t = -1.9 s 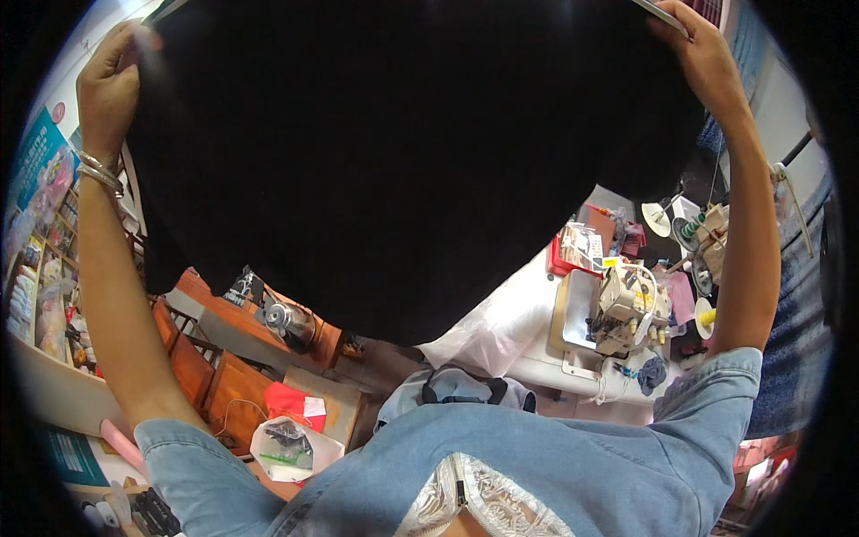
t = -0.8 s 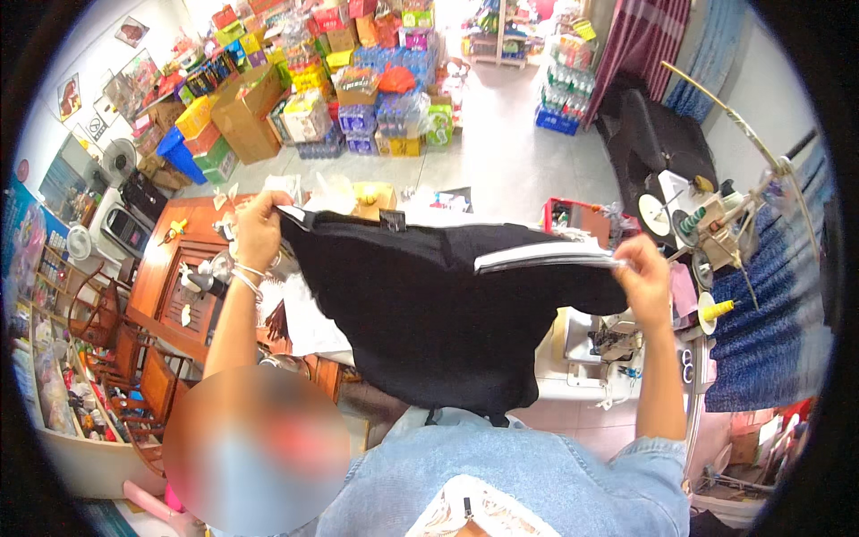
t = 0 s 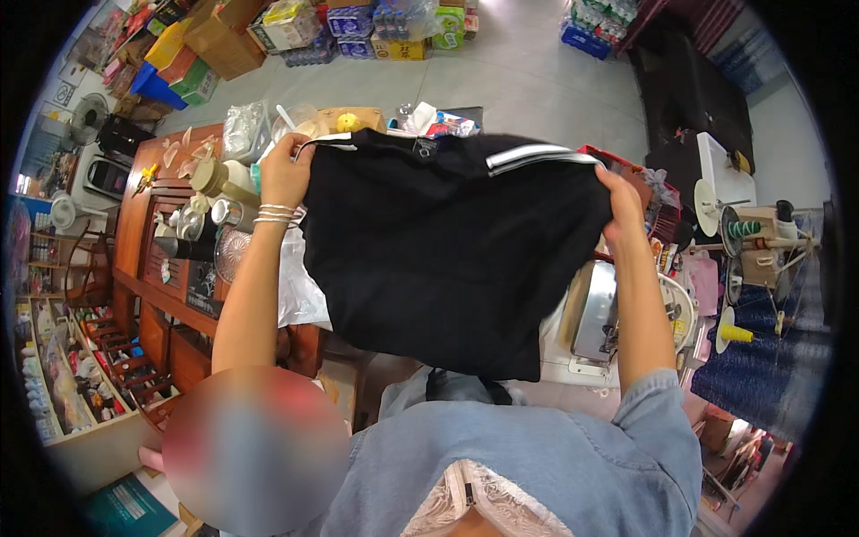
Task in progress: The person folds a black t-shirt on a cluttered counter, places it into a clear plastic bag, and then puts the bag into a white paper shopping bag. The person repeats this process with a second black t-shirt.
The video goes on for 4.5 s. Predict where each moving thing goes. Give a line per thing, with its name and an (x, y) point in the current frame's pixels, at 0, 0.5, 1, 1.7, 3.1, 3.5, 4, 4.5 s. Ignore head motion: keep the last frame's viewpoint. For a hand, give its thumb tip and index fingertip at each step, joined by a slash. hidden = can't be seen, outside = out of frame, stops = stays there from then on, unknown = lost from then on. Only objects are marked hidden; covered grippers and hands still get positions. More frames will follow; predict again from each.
black t-shirt with white lettering: (443, 248) (453, 266) (449, 276) (450, 275) (443, 268) (436, 259) (426, 251) (427, 245)
left hand: (308, 149)/(302, 145) (418, 212)/(409, 197) (478, 194)/(470, 197) (489, 132)/(485, 132) (476, 233)/(481, 222) (419, 250)/(421, 238) (440, 259)/(433, 269) (436, 255)/(435, 256)
right hand: (591, 168)/(587, 170) (510, 187)/(514, 173) (504, 260)/(524, 237) (499, 388)/(508, 382) (472, 189)/(463, 197) (477, 163)/(473, 164) (481, 198)/(473, 200) (482, 200)/(476, 193)

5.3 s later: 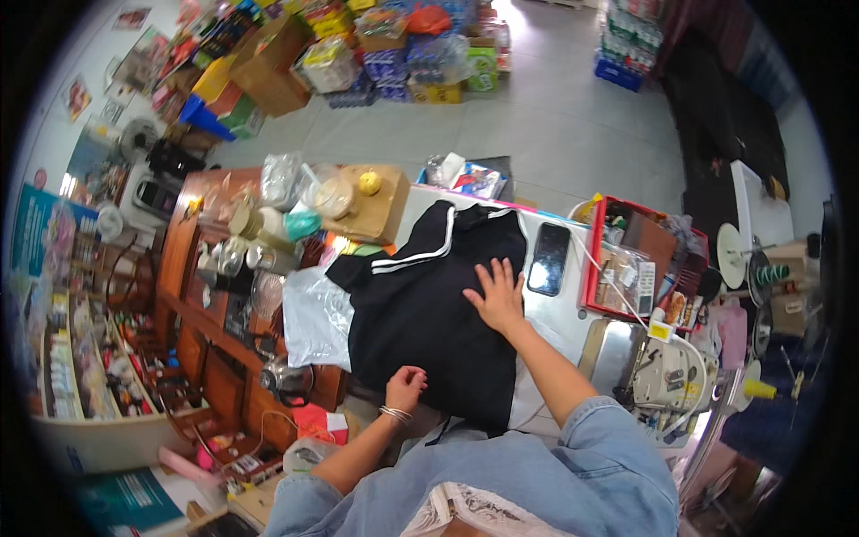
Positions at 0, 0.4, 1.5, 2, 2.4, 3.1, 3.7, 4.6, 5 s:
black t-shirt with white lettering: (436, 315) (439, 314) (414, 325) (446, 313) (450, 319) (457, 317) (460, 314) (460, 324) (454, 332)
left hand: (421, 374)/(422, 373) (384, 395)/(364, 382) (382, 414)/(370, 408) (456, 419)/(458, 410) (386, 298)/(390, 299) (422, 310)/(418, 303) (392, 347)/(387, 349) (410, 415)/(413, 410) (391, 379)/(395, 379)
right hand: (468, 292)/(480, 268) (376, 276)/(375, 256) (403, 147)/(396, 148) (523, 156)/(488, 161) (419, 370)/(414, 350) (443, 206)/(450, 212) (511, 305)/(509, 298) (485, 429)/(487, 425) (505, 415)/(500, 418)

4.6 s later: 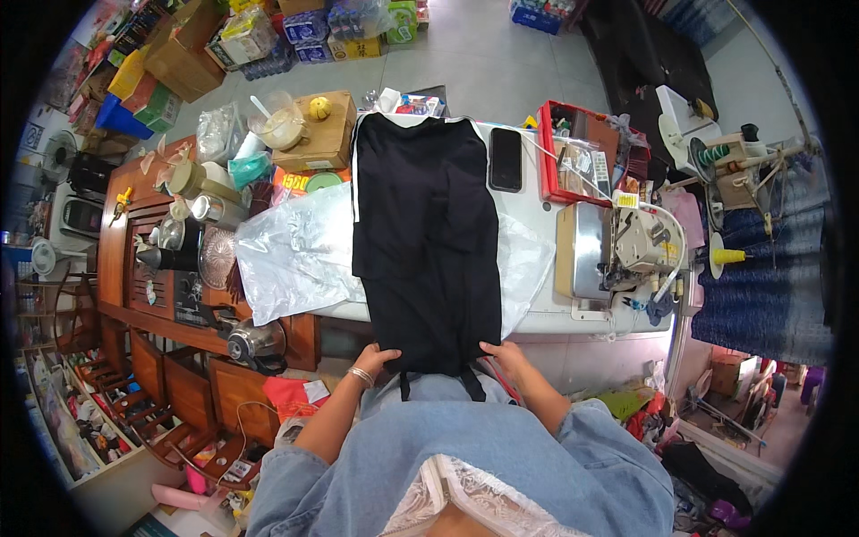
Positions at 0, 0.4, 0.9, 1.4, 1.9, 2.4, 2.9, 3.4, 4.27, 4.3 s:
black t-shirt with white lettering: (427, 242) (429, 240) (423, 191) (431, 181) (467, 241) (460, 248) (456, 255) (441, 263) (474, 241) (474, 239)
left hand: (399, 350)/(399, 346) (373, 309)/(377, 309) (362, 209)/(340, 214) (387, 197)/(376, 190) (463, 295)/(448, 266) (437, 309)/(430, 290) (449, 296)/(424, 287) (365, 272)/(363, 279) (436, 225)/(425, 226) (437, 222)/(428, 224)
right hand: (481, 343)/(479, 341) (504, 312)/(498, 321) (489, 204)/(504, 200) (481, 191)/(478, 187) (465, 285)/(467, 268) (469, 320)/(461, 296) (477, 298)/(460, 278) (503, 305)/(502, 296) (514, 280)/(512, 282) (512, 279)/(510, 281)

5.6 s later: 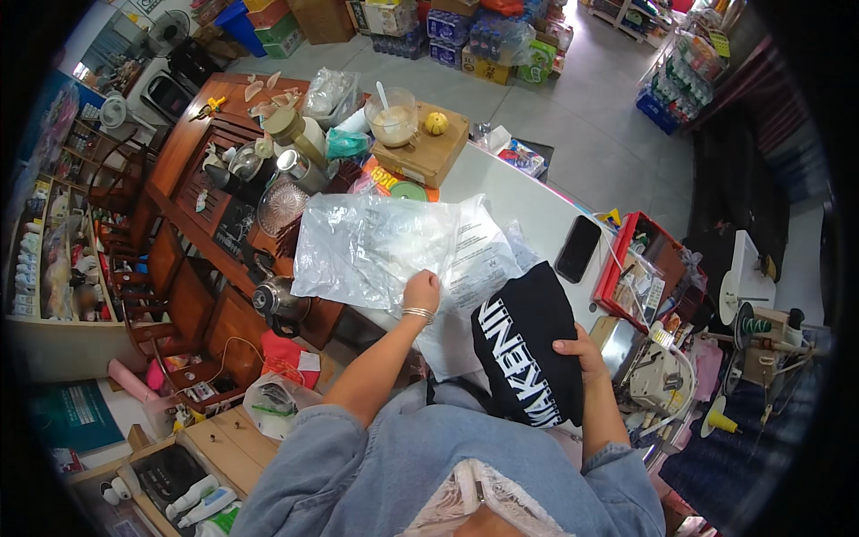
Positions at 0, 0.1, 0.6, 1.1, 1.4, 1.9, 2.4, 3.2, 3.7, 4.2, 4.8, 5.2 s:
black t-shirt with white lettering: (529, 346) (524, 342) (471, 311) (478, 349) (495, 337) (440, 332) (437, 318) (499, 272) (481, 255) stops
clear plastic zip bag: (369, 252) (369, 252) (367, 265) (346, 268) (358, 252) (407, 194) (365, 253) (499, 239) (475, 252) (482, 267) stops
left hand: (437, 279)/(430, 277) (433, 279)/(430, 278) (427, 295)/(426, 288) (442, 280)/(433, 286) (456, 310)/(449, 297) (382, 308)/(378, 303) (425, 328)/(419, 324) (428, 294)/(426, 293) (430, 326)/(434, 328) (440, 347)/(441, 334) (423, 327)/(417, 341) (426, 327)/(421, 336)
right hand: (555, 347)/(547, 319) (550, 338)/(541, 312) (485, 309)/(481, 279) (460, 342)/(444, 305) (448, 346)/(446, 339) (474, 289)/(454, 280) (442, 275)/(458, 254) (522, 259)/(505, 258) (483, 282)/(489, 274) (483, 307)/(495, 302) (424, 331)/(420, 338) (433, 333)/(433, 337)

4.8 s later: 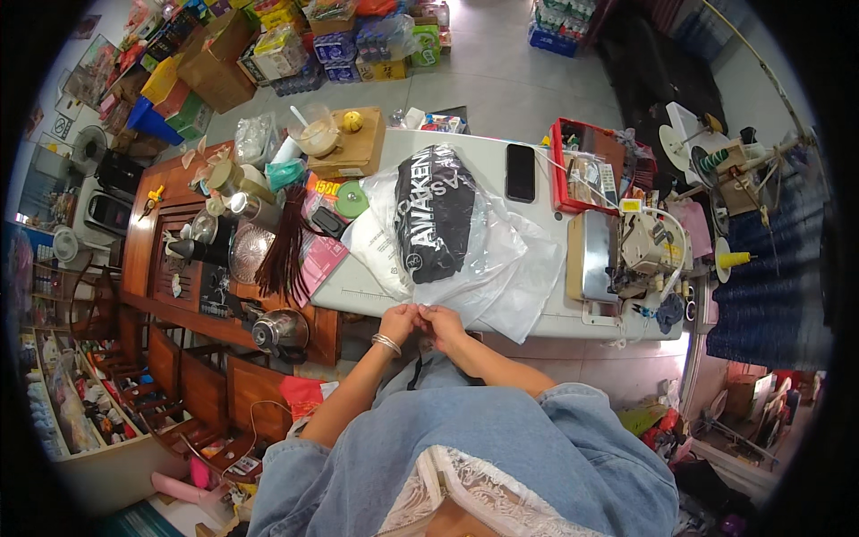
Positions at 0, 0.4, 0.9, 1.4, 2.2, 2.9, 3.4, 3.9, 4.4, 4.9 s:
black t-shirt with white lettering: (435, 215) (435, 215) (438, 216) (433, 218) (439, 228) (436, 227) (424, 232) (323, 443) (344, 481) (378, 462)
clear plastic zip bag: (440, 226) (440, 226) (442, 229) (443, 228) (442, 236) (437, 236) (407, 244) (318, 450) (337, 491) (371, 467)
left hand: (416, 302)/(417, 317) (419, 301)/(419, 312) (405, 299)/(397, 302) (505, 287)/(510, 293) (441, 315)/(441, 319) (422, 248)/(415, 261) (442, 302)/(427, 281) (356, 476)/(343, 460) (360, 513)/(346, 491) (398, 494)/(362, 482)
right hand: (419, 304)/(418, 312) (427, 301)/(429, 306) (517, 247)/(515, 256) (513, 282)/(518, 286) (527, 282)/(533, 284) (473, 203)/(478, 211) (475, 191)/(458, 195) (327, 419)/(328, 410) (327, 469)/(354, 469) (373, 419)/(399, 429)

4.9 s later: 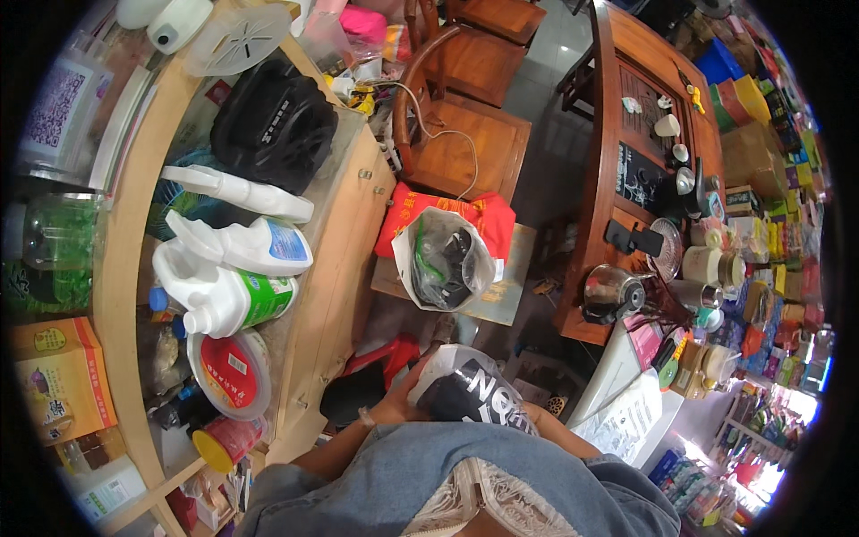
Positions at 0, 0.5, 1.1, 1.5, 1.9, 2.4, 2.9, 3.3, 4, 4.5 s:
black t-shirt with white lettering: (470, 392) (478, 336) (436, 251) (442, 259) (444, 252) (452, 267) stops
clear plastic zip bag: (466, 385) (478, 336) (436, 251) (445, 260) (446, 254) (452, 267) stops
white garment in a printed plastic bag: (624, 419) (624, 419) (624, 419) (624, 419) (624, 419) (624, 419) (629, 428) (648, 434) (688, 420) (577, 394)
left hand: (433, 422)/(432, 358) (441, 323)/(439, 313) (409, 285)/(388, 281) (410, 292)/(405, 305) (389, 278)/(390, 298) (466, 339)/(466, 338) (573, 400)/(592, 411) (581, 401)/(593, 391) (669, 359)/(664, 366) (524, 327)/(540, 329)
right hand: (506, 374)/(479, 388) (517, 314)/(493, 321) (451, 287)/(460, 254) (419, 301)/(408, 270) (415, 293)/(416, 283) (587, 449)/(603, 453) (569, 461)/(577, 463) (652, 462)/(660, 446) (659, 438)/(668, 430) (589, 384)/(574, 369)

